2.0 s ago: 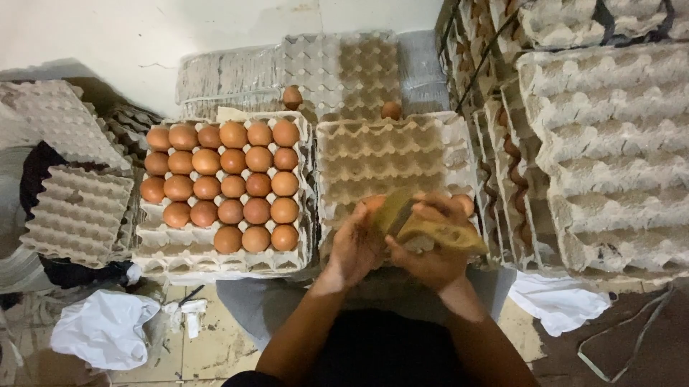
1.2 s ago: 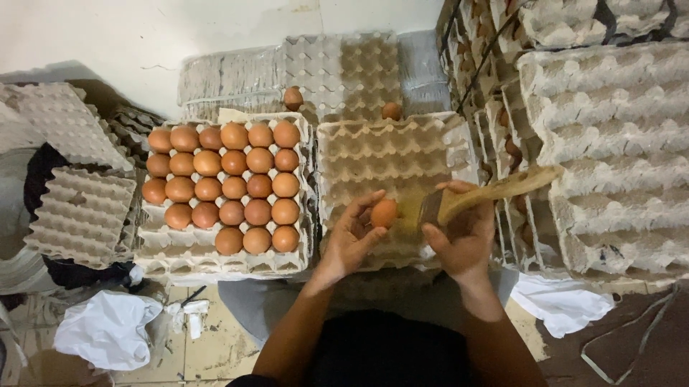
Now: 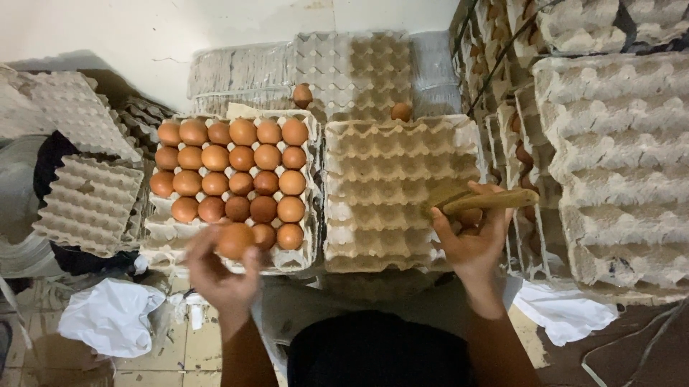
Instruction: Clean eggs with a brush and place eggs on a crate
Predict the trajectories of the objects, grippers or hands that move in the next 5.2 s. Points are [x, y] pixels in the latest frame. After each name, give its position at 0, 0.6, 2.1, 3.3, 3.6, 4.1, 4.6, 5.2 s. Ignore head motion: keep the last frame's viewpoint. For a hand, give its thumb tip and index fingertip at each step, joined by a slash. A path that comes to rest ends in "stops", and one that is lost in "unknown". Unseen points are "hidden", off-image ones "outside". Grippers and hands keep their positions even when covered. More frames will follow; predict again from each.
wooden-handled brush: [476, 201] [476, 206] [514, 216] [455, 216] [454, 217] [422, 240] [435, 229] [429, 234]
brown egg: [235, 241] [205, 236] stops
brown egg: hidden hidden [401, 203] [383, 221] [381, 218] [381, 214] [381, 210] [382, 208]
left hand: [256, 247]/[218, 231] [211, 241]/[190, 229] [402, 206]/[397, 188] [387, 232]/[398, 204] [373, 223]/[389, 204] [372, 209]/[389, 204] [376, 208]/[391, 194] [373, 209]/[393, 199]
right hand: [439, 211]/[473, 187] [438, 215]/[472, 192] [459, 218]/[516, 203] [412, 236]/[448, 205] [409, 238]/[444, 207] [388, 253]/[410, 225] [398, 236]/[427, 214] [394, 249]/[422, 220]

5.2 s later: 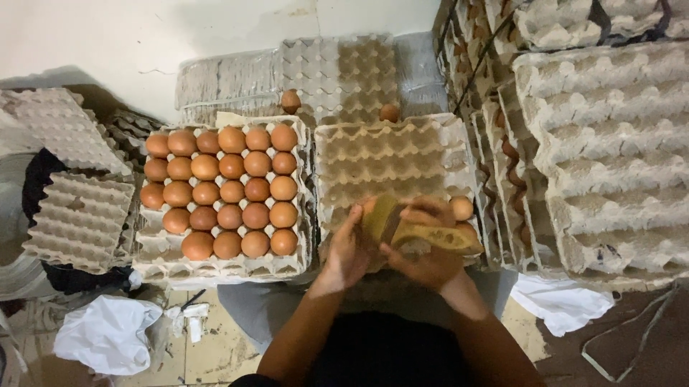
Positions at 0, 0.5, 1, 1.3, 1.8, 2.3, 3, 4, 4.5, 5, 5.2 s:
wooden-handled brush: [416, 230] [445, 214] [443, 206] [442, 199] [437, 209] [452, 206] [450, 208] [496, 212] [496, 215] [486, 212] [482, 210]
brown egg: [369, 207] [371, 209] [375, 216] [372, 216] [366, 221] [176, 239] [144, 221] stops
brown egg: [460, 209] hidden hidden hidden hidden hidden hidden hidden hidden [374, 193] [367, 193]
left hand: [361, 209]/[381, 198] [367, 220]/[376, 200] [381, 233]/[378, 204] [379, 230]/[371, 201] [372, 235]/[365, 204] [185, 244]/[153, 236] [146, 227]/[133, 215] [452, 233]/[457, 217] [448, 211]/[454, 196] [388, 210]/[366, 178] [376, 206]/[363, 172]
right hand: [382, 247]/[407, 217] [404, 233]/[435, 204] [406, 231]/[438, 195] [403, 217]/[439, 187] [398, 220]/[434, 196] [413, 217]/[442, 193] [411, 223]/[439, 196] [448, 217]/[508, 204] [443, 221]/[505, 205] [436, 215]/[488, 200] [439, 215]/[486, 195]

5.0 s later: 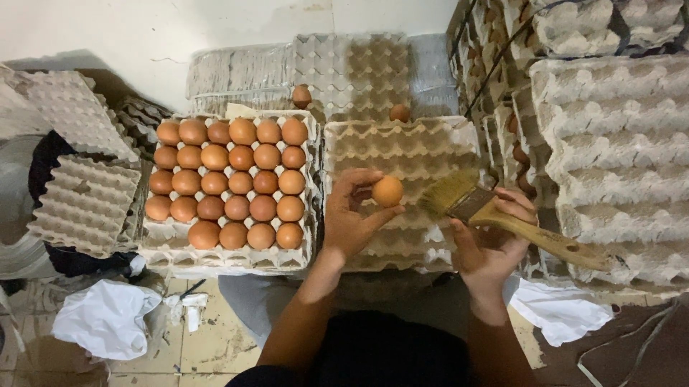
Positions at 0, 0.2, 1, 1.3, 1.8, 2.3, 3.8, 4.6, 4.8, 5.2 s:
wooden-handled brush: [500, 217] [496, 214] [455, 207] [457, 208] [434, 232] [430, 225] [458, 214] [466, 207] [456, 225] [449, 230]
brown egg: [388, 191] [381, 191] hidden hidden hidden hidden [384, 215] [392, 222] [385, 215] [383, 211]
left hand: [398, 210]/[378, 176] [388, 205]/[376, 170] [396, 230]/[400, 204] [390, 227]/[404, 203] [375, 206]/[390, 206] [378, 206]/[397, 201] [384, 230]/[381, 197] [397, 237]/[393, 206] [384, 225]/[386, 196] [377, 216]/[383, 199]
right hand: [448, 217]/[503, 205] [452, 217]/[501, 200] [415, 225]/[456, 195] [414, 228]/[456, 196] [396, 253]/[423, 219] [398, 233]/[428, 209] [421, 229]/[456, 204] [440, 210]/[468, 194] [412, 244]/[451, 209] [401, 253]/[439, 218]

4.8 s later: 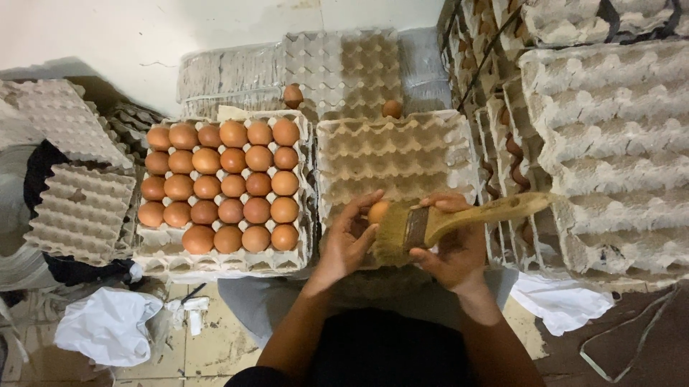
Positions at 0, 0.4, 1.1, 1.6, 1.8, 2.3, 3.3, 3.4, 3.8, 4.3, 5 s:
wooden-handled brush: [450, 220] [443, 226] [466, 205] [461, 206] [460, 206] [464, 206] [499, 212] [502, 214] [504, 209] [468, 220] [448, 213]
brown egg: [379, 213] [377, 209] [346, 231] [133, 237] [144, 240] [149, 239] stops
brown egg: hidden hidden [458, 231] [458, 231] [458, 231] [458, 231] [413, 206] [410, 204] [394, 195] [381, 203] hidden
left hand: [379, 223]/[380, 193] [372, 214]/[378, 197] [338, 233]/[343, 208] [143, 239]/[113, 237] [154, 242]/[129, 236] [155, 241]/[135, 231] [466, 240]/[468, 224] [463, 233]/[463, 219] [407, 206]/[384, 185] [388, 220]/[373, 188] [388, 227]/[396, 201]
right hand: [407, 241]/[444, 204] [396, 251]/[432, 214] [422, 216]/[456, 195] [422, 219]/[451, 192] [423, 220]/[452, 194] [426, 216]/[456, 193] [446, 215]/[501, 201] [449, 215]/[506, 202] [450, 217]/[509, 202] [420, 238]/[459, 208] [406, 236]/[440, 199]

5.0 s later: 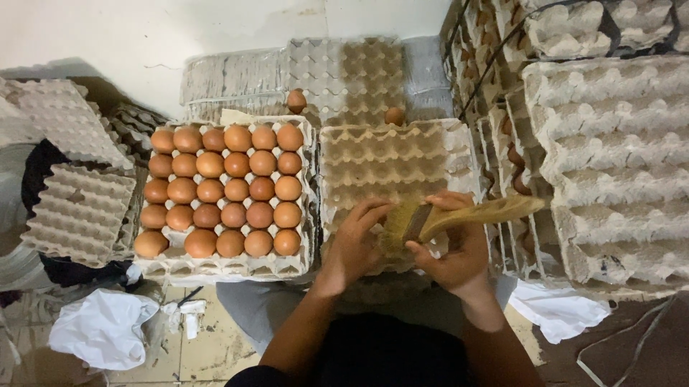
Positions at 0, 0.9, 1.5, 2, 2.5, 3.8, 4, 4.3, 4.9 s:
wooden-handled brush: [448, 218] [430, 236] [416, 255] [432, 235] [463, 231] [463, 218] [478, 208] [476, 210] [470, 210]
brown egg: hidden hidden hidden hidden [389, 214] [393, 224] [389, 223] [259, 240] [169, 246]
left hand: [388, 230]/[397, 205] [374, 214]/[389, 211] [370, 208]/[393, 204] [376, 206]/[398, 205] [377, 211]/[398, 198] [403, 235]/[397, 208] [397, 242]/[387, 208] [276, 255]/[248, 231] [173, 253]/[155, 240]
right hand: [406, 240]/[440, 203] [394, 244]/[421, 219] [383, 261]/[400, 237] [396, 240]/[427, 219] [417, 237]/[456, 219] [421, 228]/[462, 201] [433, 209]/[476, 187] [434, 219]/[466, 195] [429, 220]/[459, 197]

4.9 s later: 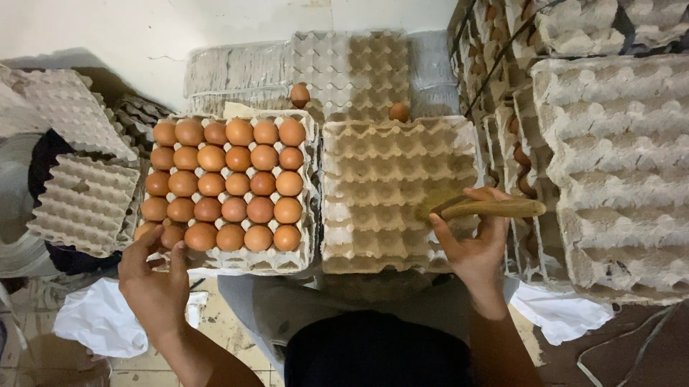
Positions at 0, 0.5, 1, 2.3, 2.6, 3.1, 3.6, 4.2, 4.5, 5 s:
wooden-handled brush: [478, 206] [482, 207] [468, 194] [477, 196] [474, 202] [372, 228] [328, 235] [325, 239] [322, 244] [393, 210]
empty cardboard egg tray: [402, 193] [402, 193] [401, 194] [393, 186] [377, 171] [240, 175] [223, 182] [218, 184] [215, 184] [236, 157]
left hand: [178, 244]/[160, 230] [176, 250]/[156, 228] [383, 274]/[360, 231] [366, 246]/[343, 212] [319, 237]/[286, 211] [142, 229]/[128, 212] [125, 217]/[121, 202] [116, 217]/[114, 208] [121, 218]/[118, 208] [152, 267]/[106, 219]
right hand: [435, 217]/[466, 193] [439, 217]/[473, 192] [440, 224]/[473, 212] [453, 221]/[479, 208] [451, 224]/[465, 212] [369, 253]/[350, 207] [320, 262]/[311, 213] [322, 269]/[313, 216] [318, 269]/[311, 213] [392, 239]/[363, 194]

